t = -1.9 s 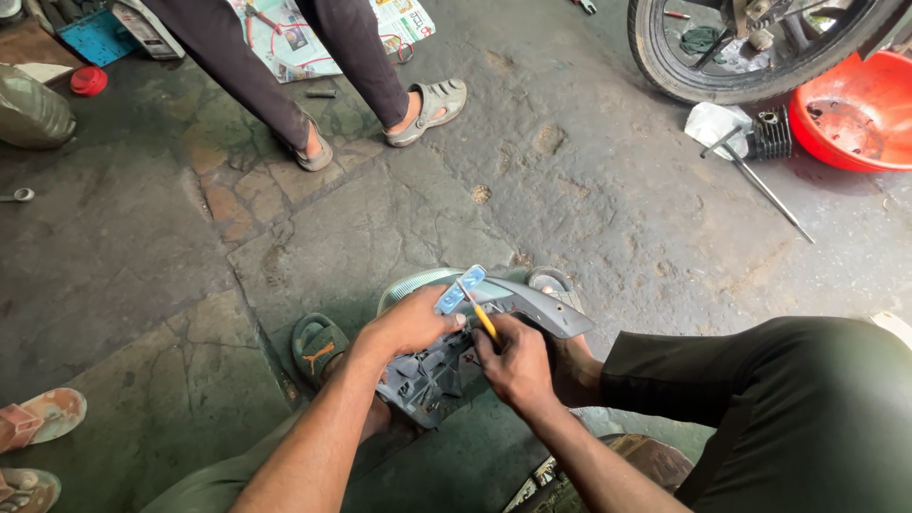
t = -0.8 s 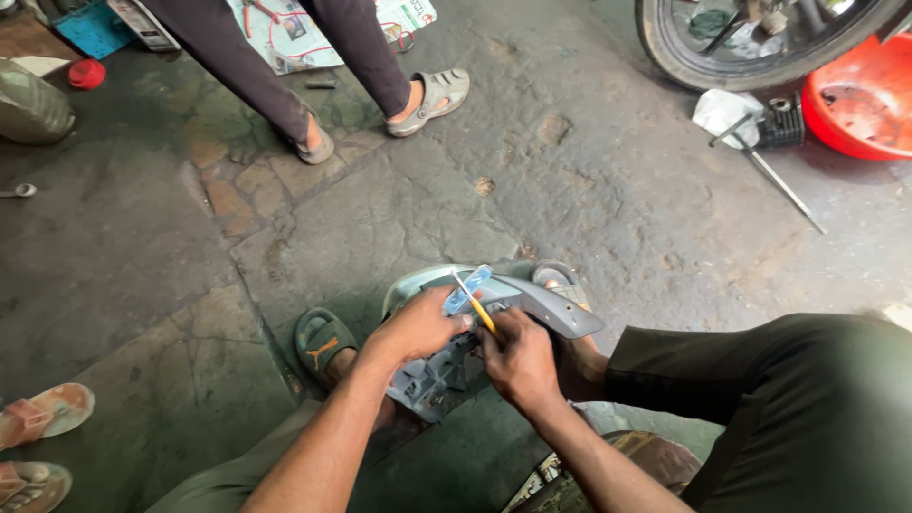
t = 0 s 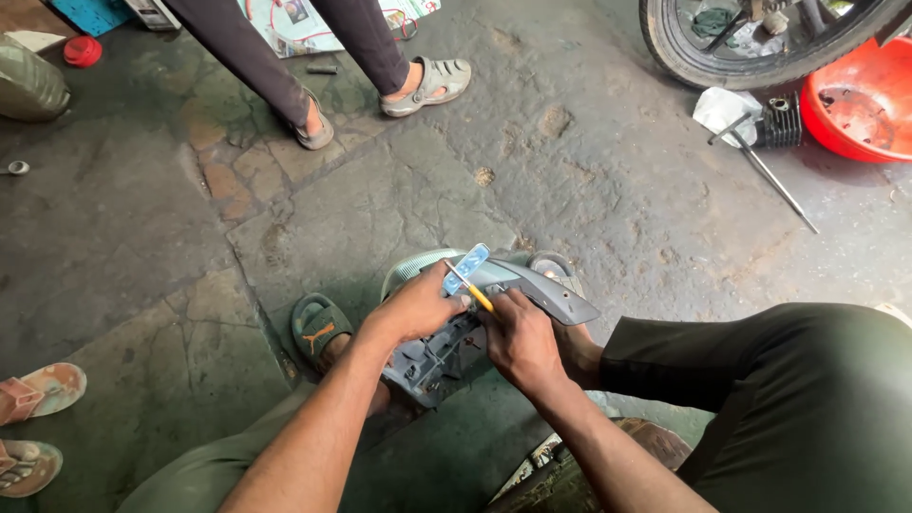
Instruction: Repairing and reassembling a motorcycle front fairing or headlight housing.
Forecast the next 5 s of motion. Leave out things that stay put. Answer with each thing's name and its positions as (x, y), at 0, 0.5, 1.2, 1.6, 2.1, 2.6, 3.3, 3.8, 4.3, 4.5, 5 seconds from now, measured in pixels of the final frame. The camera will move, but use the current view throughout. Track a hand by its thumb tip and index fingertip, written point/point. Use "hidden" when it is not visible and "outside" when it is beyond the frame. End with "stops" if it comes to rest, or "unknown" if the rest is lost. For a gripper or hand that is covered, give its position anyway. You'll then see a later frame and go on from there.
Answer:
screwdriver with yellow shaft and green handle: (492, 309) (501, 307) (502, 313) (510, 319) (496, 315) (490, 314) (491, 319) (488, 318) (488, 317) (519, 292) (507, 296)
left hand: (464, 302)/(455, 266) (466, 309)/(463, 283) (461, 305)/(454, 262) (457, 312)/(463, 271) (458, 337)/(460, 302) (455, 333)/(459, 304) (457, 326)/(456, 305) (457, 327)/(457, 309) (452, 314)/(452, 307) (451, 312)/(447, 304) (464, 323)/(453, 313)
right hand: (485, 319)/(491, 315) (481, 315)/(490, 311) (482, 318)/(489, 311) (489, 316)/(495, 318) (483, 321)/(491, 317) (477, 319)/(489, 315) (474, 323)/(479, 318) (472, 317)/(487, 318) (468, 317)/(473, 310) (503, 309)/(516, 284) (501, 314)/(499, 284)

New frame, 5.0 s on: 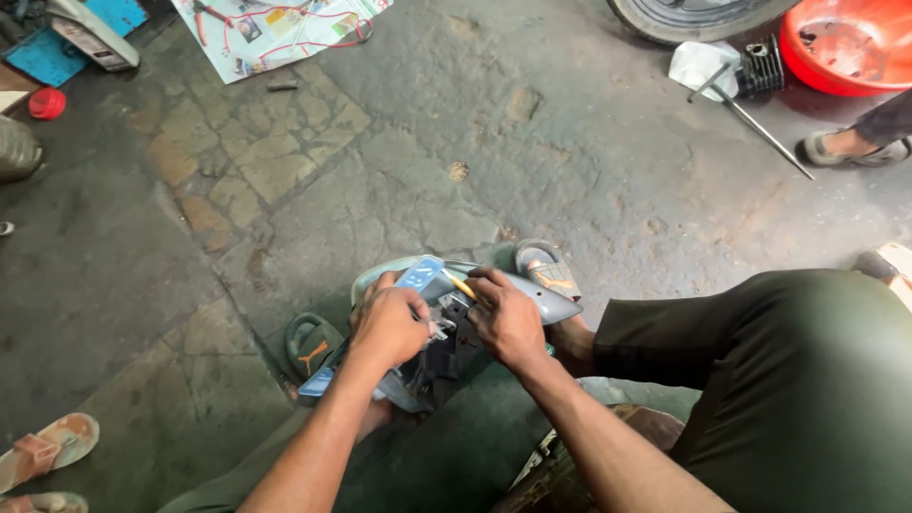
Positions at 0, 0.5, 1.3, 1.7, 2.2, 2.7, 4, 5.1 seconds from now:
screwdriver with yellow shaft and green handle: (473, 296) (463, 299) (453, 312) (447, 312) (433, 308) (465, 316) (455, 317) (457, 306)
light blue number plate on grey bracket: (379, 328) (369, 322) (383, 331) (388, 335) (395, 330) (392, 334) stops
left hand: (434, 329)/(422, 320) (407, 318)/(405, 311) (421, 326)/(417, 298) (427, 328)/(421, 307) (415, 317)/(425, 294) (427, 324)/(436, 307) (432, 326)/(436, 300) (433, 327)/(432, 299)
right hand: (469, 315)/(464, 285) (463, 320)/(459, 294) (446, 322)/(447, 309) (445, 320)/(449, 312) (439, 330)/(433, 305) (450, 319)/(455, 312) (454, 320)/(452, 303) (446, 327)/(453, 306)

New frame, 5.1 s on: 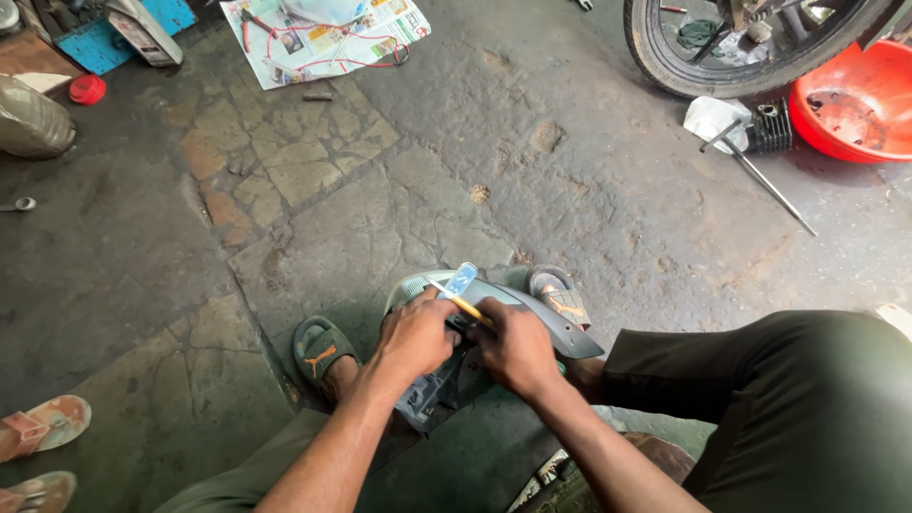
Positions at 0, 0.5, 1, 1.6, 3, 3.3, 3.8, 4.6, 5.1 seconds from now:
screwdriver with yellow shaft and green handle: (482, 318) (491, 332) (485, 322) (483, 357) (449, 378) (449, 382) (442, 390) (454, 387) (458, 379)
dark motorcycle headlight fairing: (477, 336) (478, 333) (472, 332) (472, 334) (466, 365) stops
light blue number plate on grey bracket: (419, 345) (414, 350) (408, 340) (405, 339) (399, 381) stops
left hand: (456, 337)/(457, 309) (455, 325)/(446, 307) (431, 293)/(433, 280) (438, 297)/(438, 278) (428, 315)/(425, 301) (428, 324)/(420, 295) (431, 322)/(412, 296) (426, 325)/(418, 305) (430, 323)/(421, 300)
right hand: (470, 337)/(477, 318) (483, 340)/(467, 322) (472, 331)/(475, 307) (468, 362)/(481, 359) (427, 381)/(440, 373) (443, 386)/(443, 378) (423, 395)/(432, 384) (433, 388)/(437, 375) (432, 378)/(434, 369)

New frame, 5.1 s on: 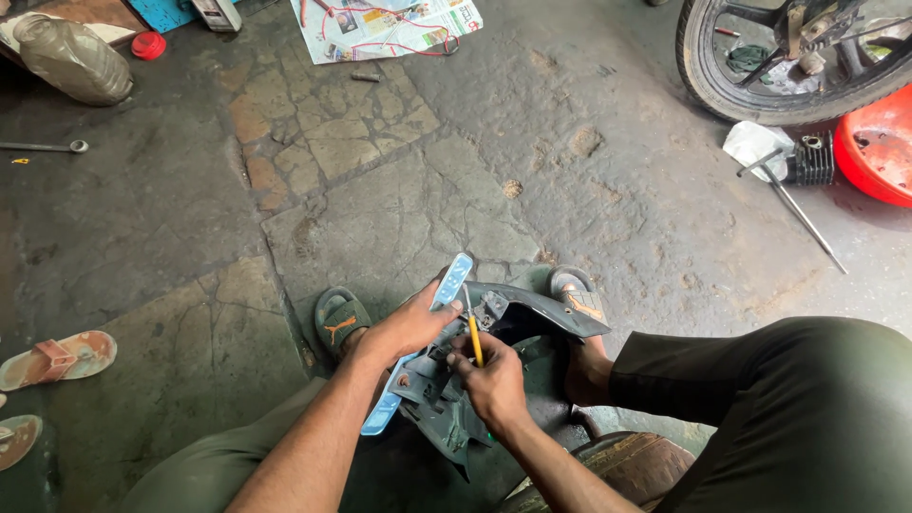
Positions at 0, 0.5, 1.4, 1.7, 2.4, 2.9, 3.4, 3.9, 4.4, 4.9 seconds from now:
screwdriver with yellow shaft and green handle: (479, 362) (481, 364) (548, 349) (537, 344) (491, 363) (509, 357) (511, 354) (590, 318) (577, 324) (512, 340)
dark motorcycle headlight fairing: (487, 352) (482, 350) (487, 344) (490, 345) (502, 346) (511, 346) (513, 342) (514, 292) (503, 315) (493, 323)
light blue number plate on grey bracket: (420, 349) (419, 340) (424, 336) (423, 337) (434, 346) (451, 332) (456, 331) (545, 283) (532, 290) (452, 317)
left hand: (458, 304)/(451, 281) (449, 300)/(444, 303) (449, 290)/(445, 286) (451, 300)/(441, 286) (405, 312)/(409, 295) (442, 341)/(451, 325) (418, 318)/(431, 313) (460, 294)/(467, 278) (479, 302)/(484, 286) (469, 300)/(448, 280)
right hand: (453, 358)/(456, 350) (456, 355)/(457, 353) (515, 328)/(514, 311) (497, 338)/(511, 318) (465, 352)/(473, 335) (478, 341)/(484, 325) (486, 338)/(492, 320) (560, 297)/(550, 284) (551, 304)/(542, 287) (489, 323)/(492, 309)

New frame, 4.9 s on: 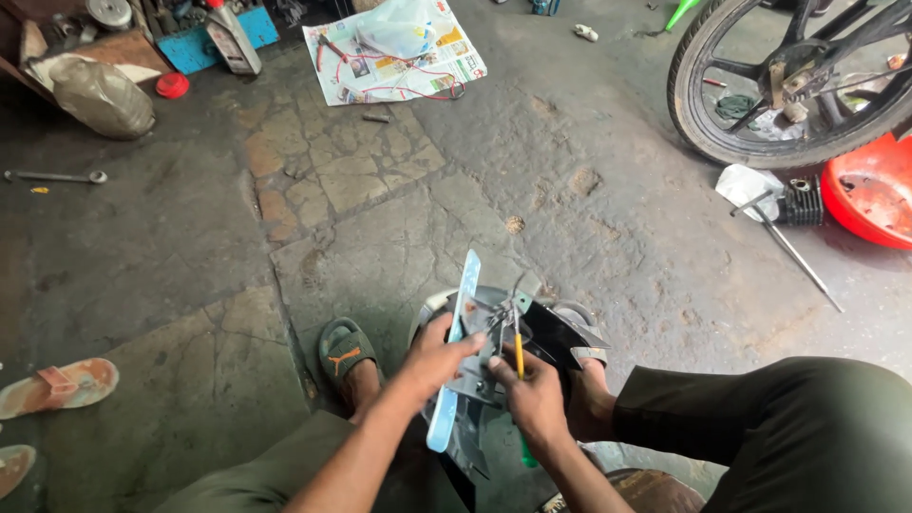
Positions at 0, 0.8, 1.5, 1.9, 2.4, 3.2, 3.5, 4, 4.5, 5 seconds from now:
screwdriver with yellow shaft and green handle: (520, 378) (501, 365) (508, 385) (527, 336) (542, 353) (569, 341) (546, 349) (547, 365) (589, 355) (578, 352)
light blue number plate on grey bracket: (462, 353) (460, 348) (461, 363) (456, 364) (454, 361) (459, 363) (453, 359) (452, 364) stops
left hand: (478, 338)/(457, 317) (473, 341)/(475, 332) (480, 362)/(466, 321) (475, 370)/(457, 322) (468, 368)/(455, 321) (476, 363)/(460, 329) (465, 358)/(453, 328) (471, 369)/(460, 328) (467, 347)/(444, 312) (471, 338)/(459, 317)
right hand: (498, 361)/(500, 346) (478, 357)/(483, 349) (498, 360)/(494, 344) (505, 322)/(515, 316) (514, 337)/(517, 341) (565, 310)/(560, 316) (519, 328)/(522, 337) (510, 336)/(505, 347) (580, 313)/(574, 318) (558, 331)/(563, 304)

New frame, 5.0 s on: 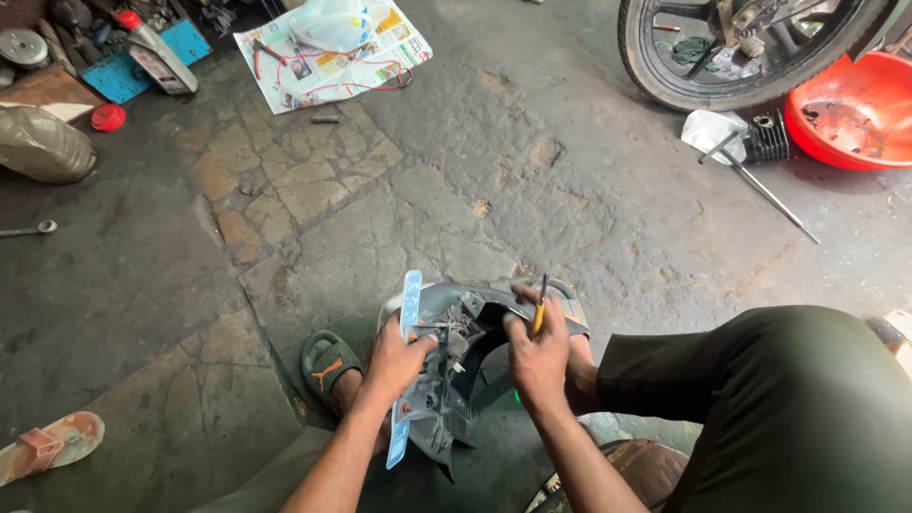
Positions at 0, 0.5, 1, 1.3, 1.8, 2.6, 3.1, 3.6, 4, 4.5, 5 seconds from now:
screwdriver with yellow shaft and green handle: (536, 335) (479, 340) (507, 358) (530, 355) (552, 344) (493, 376) (410, 411) (434, 409) (470, 411) (470, 390) (470, 396)
dark motorcycle headlight fairing: (473, 346) (470, 351) (468, 351) (465, 349) (467, 348) (434, 344) (442, 350) (444, 349) (460, 363) (421, 373) (413, 366)
light blue number plate on grey bracket: (413, 370) (419, 384) (413, 377) (413, 381) (414, 372) (354, 337) (345, 378) (324, 379) (63, 393) (245, 391) (255, 405)
left hand: (433, 337)/(419, 317) (439, 362)/(425, 337) (429, 349)/(415, 330) (427, 348)/(414, 333) (432, 342)/(414, 324) (369, 309)/(360, 300) (346, 320)/(338, 304) (304, 332)/(298, 318) outside (237, 358)/(189, 359) (229, 389)/(162, 374)
right hand: (512, 318)/(515, 289) (458, 332)/(470, 318) (488, 307)/(479, 326) (531, 285)/(506, 327) (544, 285)/(496, 280) (470, 339)/(459, 355) (383, 419)/(384, 377) (403, 392)/(398, 396) (453, 380)/(445, 379) (430, 359)/(441, 375) (441, 405)/(463, 404)

